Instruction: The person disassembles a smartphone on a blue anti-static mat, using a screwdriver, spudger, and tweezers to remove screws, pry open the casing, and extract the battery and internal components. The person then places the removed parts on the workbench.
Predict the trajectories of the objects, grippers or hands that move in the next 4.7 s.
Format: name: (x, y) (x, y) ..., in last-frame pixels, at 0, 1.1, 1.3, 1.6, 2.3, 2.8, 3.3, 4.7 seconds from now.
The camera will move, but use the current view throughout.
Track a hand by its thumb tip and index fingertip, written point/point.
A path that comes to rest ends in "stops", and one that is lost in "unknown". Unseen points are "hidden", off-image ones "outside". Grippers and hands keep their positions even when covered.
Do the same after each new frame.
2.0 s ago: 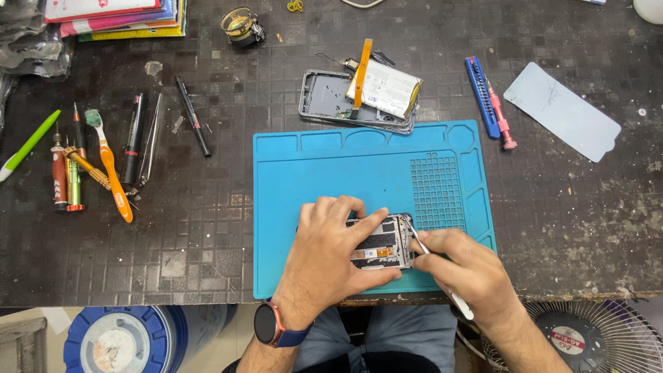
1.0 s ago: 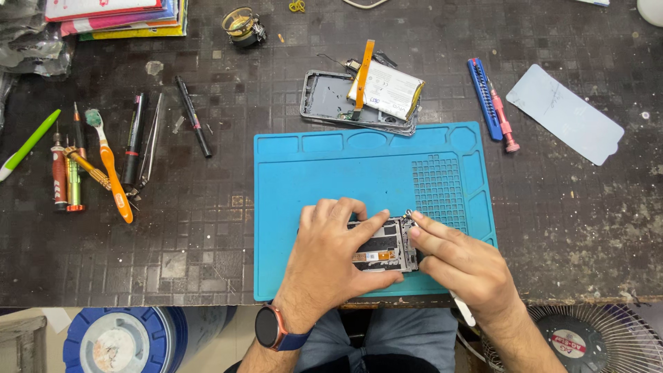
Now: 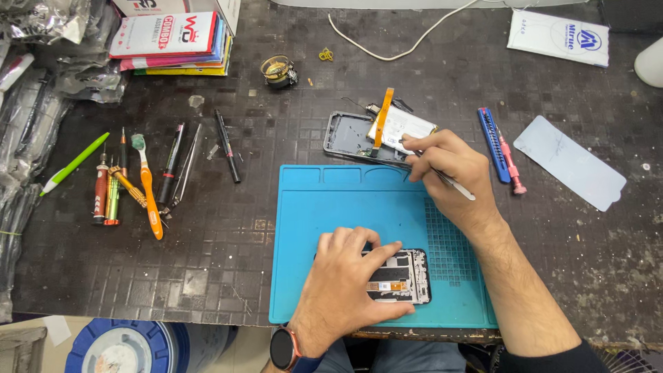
smartphone display and midframe assembly: (379, 277) (377, 275) (375, 275) (375, 277) (364, 257) (354, 257) (367, 288) (384, 282)
flat silver tweezers: (439, 174) (505, 163) (527, 156) (520, 156) (521, 154) (517, 155) (522, 134) (443, 279)
left hand: (408, 312)/(397, 246) (407, 314)/(393, 248) (405, 312)/(390, 249) (405, 311)/(388, 248) (397, 255)/(345, 212) (329, 242)/(292, 202) (360, 322)/(294, 270) (403, 315)/(397, 253)
right hand: (413, 161)/(417, 174) (481, 136)/(496, 126) (501, 126)/(516, 122) (500, 128)/(512, 124) (498, 128)/(515, 121) (490, 126)/(506, 122) (470, 127)/(486, 120) (438, 282)/(441, 267)

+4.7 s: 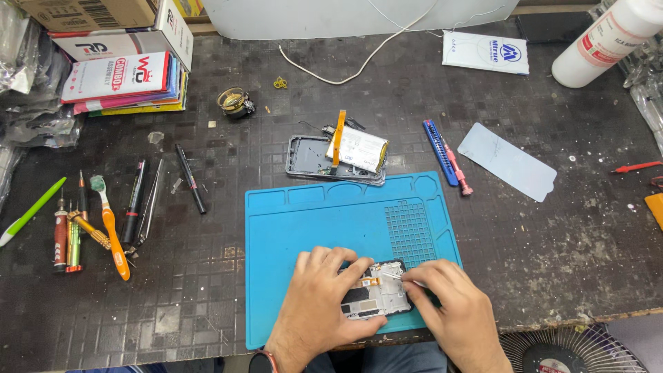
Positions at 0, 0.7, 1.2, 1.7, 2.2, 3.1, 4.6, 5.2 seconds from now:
right hand: (410, 285)/(411, 271) (400, 281)/(408, 273) stops

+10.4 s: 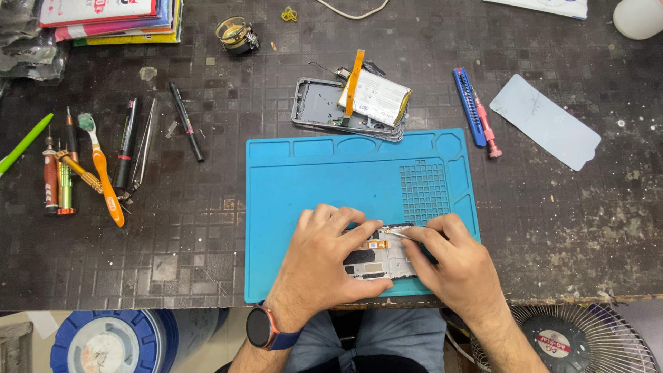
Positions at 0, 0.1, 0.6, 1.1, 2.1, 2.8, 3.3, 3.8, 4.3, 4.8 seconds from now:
flat silver tweezers: (409, 236) (409, 237) (409, 232) (408, 231) (410, 231) (410, 232) (411, 232) (411, 236) (405, 239) (457, 238)
right hand: (407, 244)/(410, 230) (407, 243)/(410, 230) (406, 239)/(411, 227) (407, 238)/(412, 225) (406, 238)/(412, 226) (406, 238)/(412, 226) (409, 238)/(415, 226) (406, 240)/(414, 229) (403, 244)/(406, 230) (434, 229)/(440, 220)

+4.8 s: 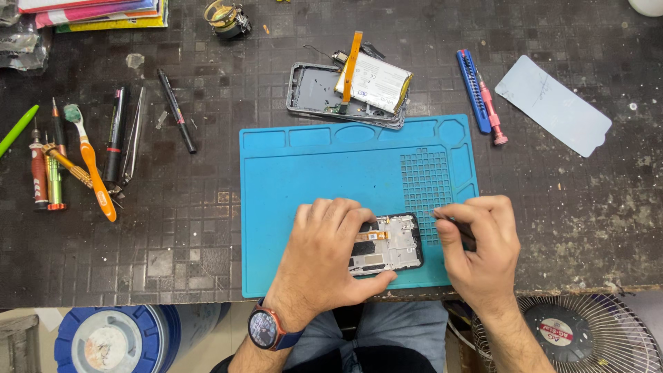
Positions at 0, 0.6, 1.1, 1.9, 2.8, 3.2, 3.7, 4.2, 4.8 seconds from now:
smartphone display and midframe assembly: (366, 246) (364, 245) (376, 259) (363, 252) (351, 231) (355, 230) (360, 230) (363, 236) (366, 252)
flat silver tweezers: (460, 228) (472, 228) (509, 209) (536, 177) (518, 247) (422, 276) (435, 139) (369, 107) (523, 220)
left hand: (391, 274)/(366, 218) (384, 272)/(361, 218) (383, 274)/(383, 240) (369, 260)/(361, 239) (345, 233)/(333, 220) (347, 231)/(334, 220) (352, 233)/(338, 221) (353, 237)/(341, 225) (353, 256)/(342, 250)
right hand: (437, 219)/(442, 210) (458, 220)/(466, 213) (533, 210)/(540, 209) (517, 200)/(526, 193) (486, 243)/(482, 243) (420, 272)/(422, 255) (427, 151)/(435, 151) (372, 105)/(368, 98) (489, 221)/(485, 208)

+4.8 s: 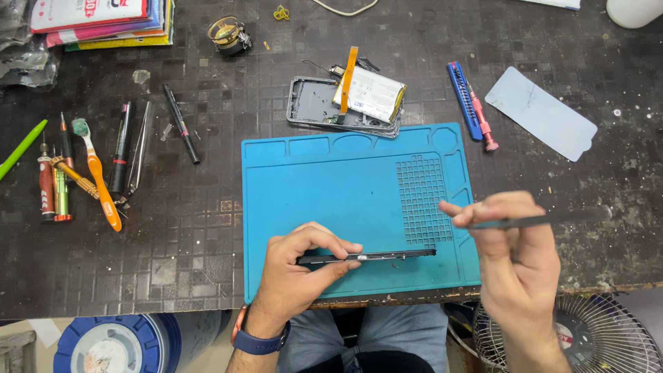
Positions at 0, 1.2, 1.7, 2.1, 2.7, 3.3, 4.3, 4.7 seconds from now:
flat silver tweezers: (516, 222) (486, 248) (471, 245) (473, 252) (472, 253) (465, 255) (438, 263) (449, 262)
right hand: (483, 224)/(479, 212) (435, 255)/(442, 243) (437, 253)/(439, 246) (438, 260)/(444, 249) (434, 258)/(439, 250) (427, 261)/(429, 253) (395, 272)/(401, 265) (408, 273)/(412, 263)

